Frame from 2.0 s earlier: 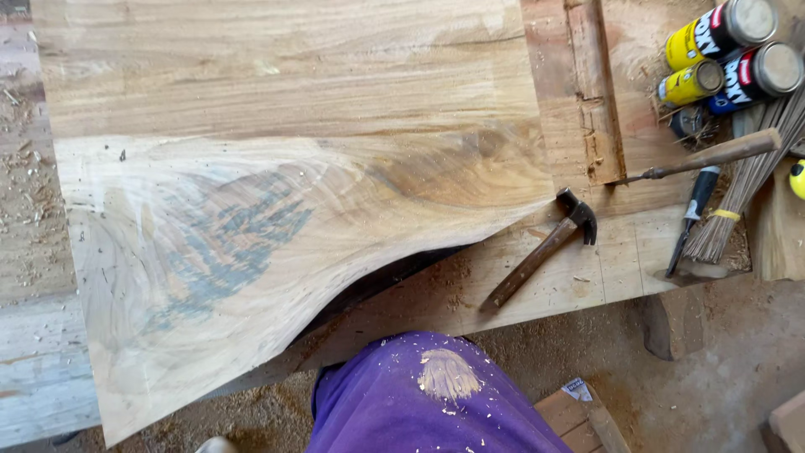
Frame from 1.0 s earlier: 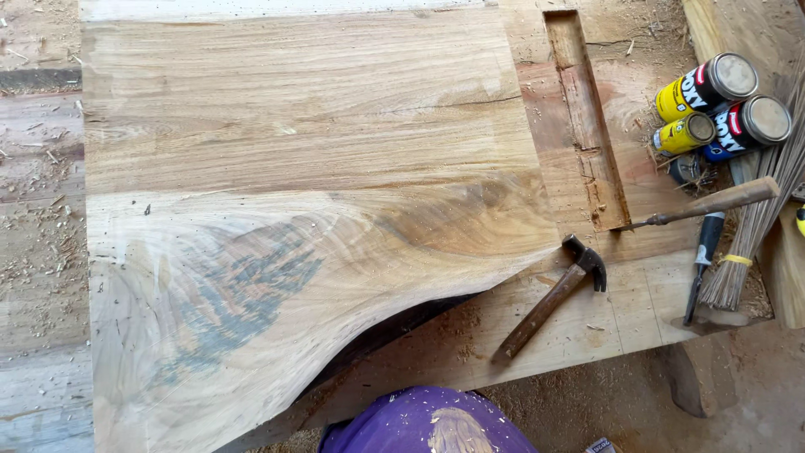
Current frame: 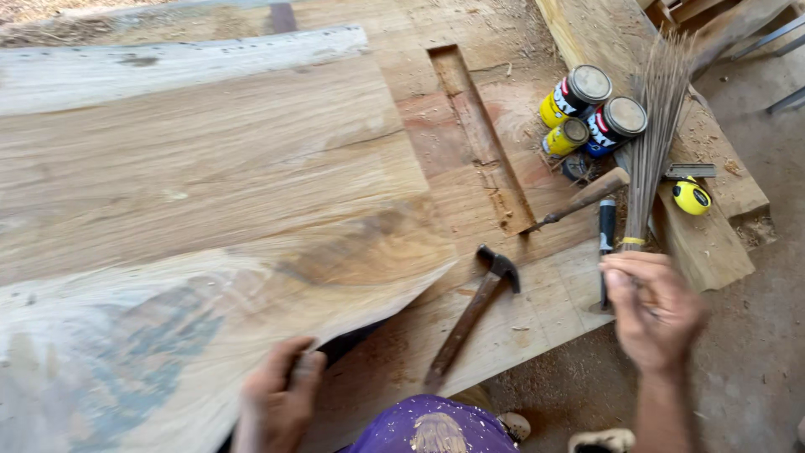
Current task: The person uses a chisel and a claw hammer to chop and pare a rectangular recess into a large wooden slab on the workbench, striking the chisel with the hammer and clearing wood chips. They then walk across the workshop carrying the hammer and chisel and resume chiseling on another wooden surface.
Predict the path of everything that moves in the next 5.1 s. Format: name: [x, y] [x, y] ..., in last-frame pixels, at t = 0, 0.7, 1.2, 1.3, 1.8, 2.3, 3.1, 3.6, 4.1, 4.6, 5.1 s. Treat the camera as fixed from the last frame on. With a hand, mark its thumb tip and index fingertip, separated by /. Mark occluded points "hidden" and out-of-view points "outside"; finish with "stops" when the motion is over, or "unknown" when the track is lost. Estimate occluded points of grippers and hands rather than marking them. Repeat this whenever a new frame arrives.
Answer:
claw hammer with wooden handle: [478, 306] [502, 286] [510, 282] [505, 285] [495, 291] [501, 287] [503, 288] [500, 290] [500, 288] [499, 287] [586, 203]
chisel with wooden handle: [579, 201] [579, 203] [556, 208] [599, 186] [600, 193] [595, 191] [591, 182] [559, 193] [554, 199] stops
left hand: [344, 354]/[339, 341] [468, 323]/[448, 313] [469, 328]/[446, 317] [466, 331]/[442, 322] [461, 343]/[440, 346] [470, 340]/[453, 354] [471, 343]/[454, 357] [470, 346]/[454, 360] [469, 344]/[454, 357] [469, 344]/[454, 357] [513, 272]/[499, 274]
right hand: [617, 261]/[616, 255] [551, 203]/[557, 206] [518, 221]/[525, 221] [553, 197]/[557, 203] [552, 213]/[562, 215] [553, 211]/[554, 203] [552, 187]/[543, 186] [516, 215]/[524, 207] [510, 222]/[523, 213] [509, 221]/[521, 213] [514, 226]/[520, 214]

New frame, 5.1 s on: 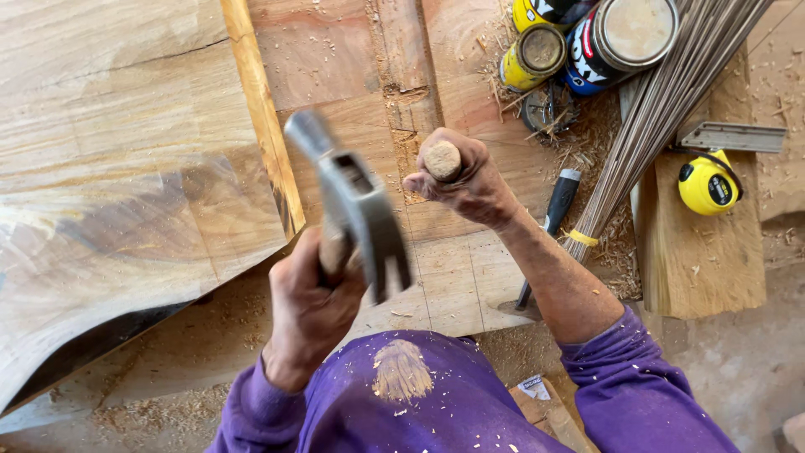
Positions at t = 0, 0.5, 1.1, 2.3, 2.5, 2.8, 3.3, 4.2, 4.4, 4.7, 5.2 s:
claw hammer with wooden handle: [342, 226] [167, 325] [393, 231] [356, 239] [110, 304] [437, 214] [372, 256] [376, 291] stops
chisel with wooden handle: [440, 167] [435, 178] hidden [471, 182] [482, 171] [491, 156] [505, 130] [503, 168] [510, 173] [517, 179] [509, 193]
left hand: [366, 258]/[347, 258] [334, 236]/[298, 233] [380, 240]/[367, 238] [369, 265]/[357, 263] [318, 277]/[287, 264] [406, 217]/[402, 210] [374, 284]/[363, 285] [380, 310]/[361, 312] stops
right hand: [413, 186]/[427, 169] [410, 199]/[425, 186] [417, 213]/[429, 207] [439, 192]/[450, 191] [453, 185]/[462, 185] [451, 204]/[459, 193] [502, 86]/[507, 101] [502, 182]/[495, 160] [499, 187]/[502, 167] [502, 184]/[512, 169] [480, 201]/[491, 186]

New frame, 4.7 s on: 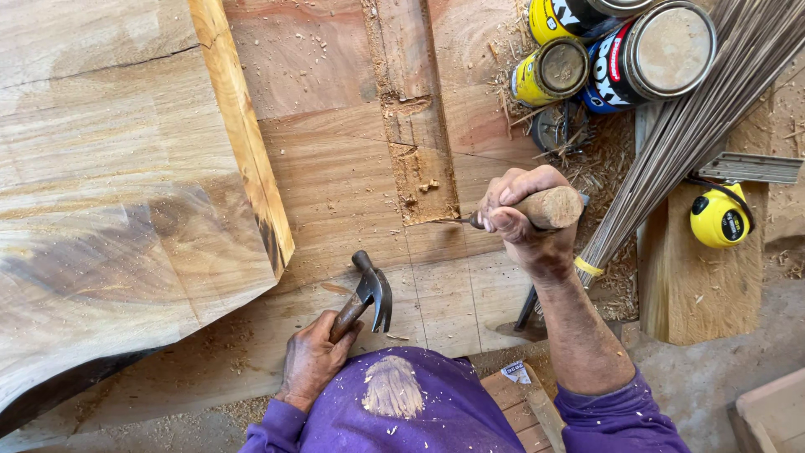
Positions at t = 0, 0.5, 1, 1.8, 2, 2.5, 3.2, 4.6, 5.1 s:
claw hammer with wooden handle: [356, 305] [357, 303] [355, 291] [421, 234] [379, 225] [315, 269] [344, 266] [413, 233] [408, 242]
chisel with wooden handle: [516, 213] [505, 225] [496, 215] [505, 208] [507, 206] [514, 201] [486, 198] hidden hidden
left hand: [361, 326]/[342, 326] [360, 325]/[339, 328] [391, 306]/[368, 303] [388, 246]/[372, 245] [375, 266]/[352, 261] [338, 299]/[325, 299] [362, 297]/[340, 302] [379, 235]/[371, 237] [372, 259]/[363, 257]
right hand: [499, 221]/[509, 199] [473, 234]/[485, 215] [453, 221]/[469, 212] [438, 215]/[446, 200] [399, 212]/[409, 205] [501, 185]/[511, 190] [449, 194]/[462, 195] [431, 210]/[441, 195] [446, 202]/[449, 204]

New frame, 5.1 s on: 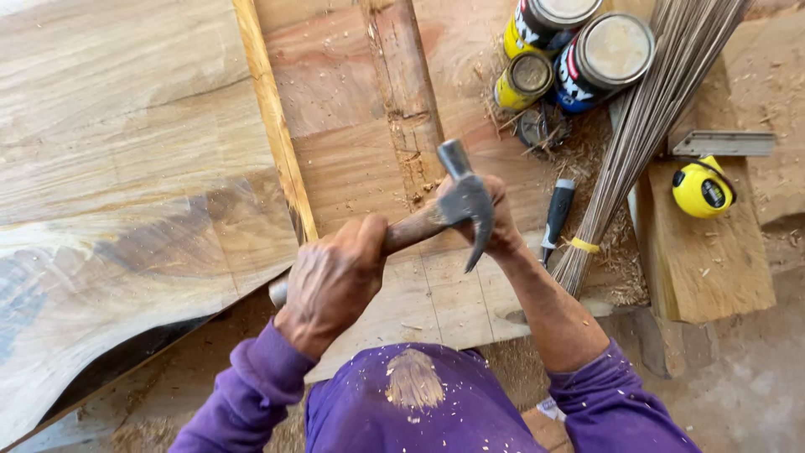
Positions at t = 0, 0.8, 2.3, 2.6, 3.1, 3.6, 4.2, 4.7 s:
claw hammer with wooden handle: [409, 232] [354, 251] [351, 284] [349, 304] [319, 230] [375, 45] [415, 75] [400, 58]
chisel with wooden handle: hidden [501, 193] [495, 178] [501, 164] [455, 135] [459, 139] [458, 142] [511, 147]
left hand: [379, 248]/[371, 245] [363, 280]/[343, 290] [362, 312]/[349, 315] [360, 329]/[348, 331] [340, 263]/[322, 259] [400, 68]/[387, 65] [407, 105]/[408, 103] [397, 93]/[381, 88]
right hand: [441, 198]/[445, 202] [486, 176]/[492, 179] [478, 161]/[484, 169] [487, 136]/[490, 145] [424, 93]/[436, 100] [420, 103]/[436, 107] [420, 100]/[440, 109] [504, 104]/[513, 120]

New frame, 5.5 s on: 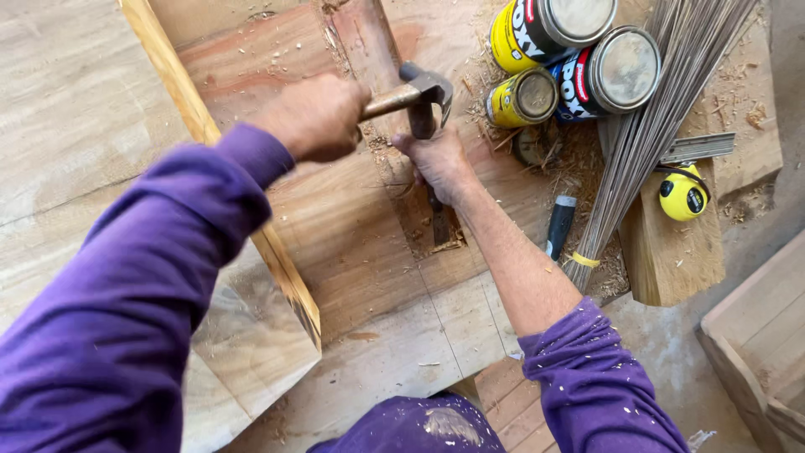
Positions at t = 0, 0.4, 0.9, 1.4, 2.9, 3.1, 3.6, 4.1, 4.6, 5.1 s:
claw hammer with wooden handle: [377, 107] [370, 98] [357, 77] [342, 62] [339, 136] [344, 153] [358, 155] [321, 113] [363, 104] [372, 108]
chisel with wooden handle: [430, 170] [445, 173] [438, 168] [432, 168] [499, 176] [504, 188] [448, 164] [426, 165] [443, 164] [448, 168]
left hand: [350, 119]/[355, 113] [357, 136]/[346, 132] [370, 110]/[350, 102] [374, 82]/[361, 70] [360, 173]/[334, 173] [367, 189]/[340, 188] [380, 189]/[352, 189] [358, 137]/[335, 136] [368, 138]/[363, 138] [367, 146]/[358, 138]
right hand: [377, 123]/[396, 133] [400, 144]/[423, 141] [394, 129]/[417, 132] [378, 130]/[403, 136] [490, 154]/[490, 145] [478, 171]/[482, 166] [412, 136]/[423, 135] [393, 145]/[399, 133] [393, 129]/[410, 125] [404, 142]/[419, 146]

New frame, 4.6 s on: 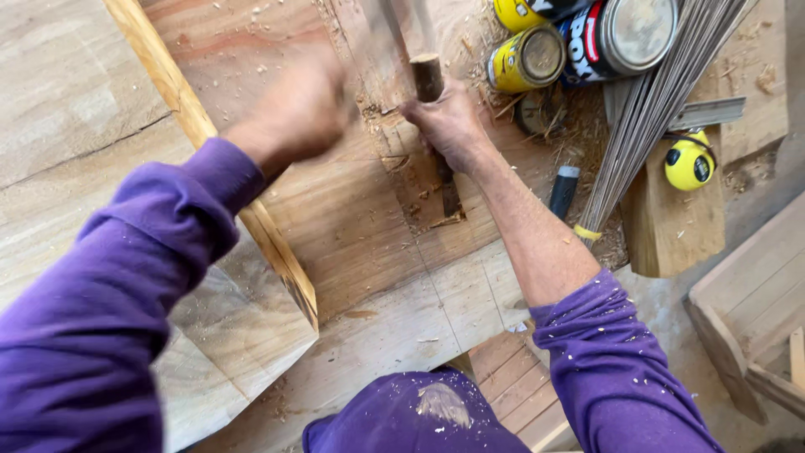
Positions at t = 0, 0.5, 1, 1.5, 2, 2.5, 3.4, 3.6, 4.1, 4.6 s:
claw hammer with wooden handle: [352, 69] [362, 75] [333, 112] [323, 124] [325, 138] [336, 131] [327, 298] [361, 305] [408, 330] [399, 335]
chisel with wooden handle: [438, 136] [443, 140] [482, 142] [545, 178] [500, 228] [530, 226] [457, 220] [456, 219] [445, 251] [429, 199]
left hand: [358, 107]/[353, 108] [357, 116]/[347, 108] [362, 140]/[343, 136] [355, 143]/[336, 149] [357, 152]/[335, 158] [364, 150]/[341, 144] [365, 304]/[350, 304] [392, 309]/[381, 311] [436, 330]/[426, 331] [443, 354]/[423, 361]
right hand: [384, 97]/[403, 94] [396, 111]/[413, 116] [448, 113]/[463, 118] [501, 148]/[516, 149] [487, 228]/[495, 228] [495, 204]/[506, 180] [437, 257]/[431, 238] [437, 256]/[431, 239] [449, 282]/[441, 267] [429, 238]/[430, 227]

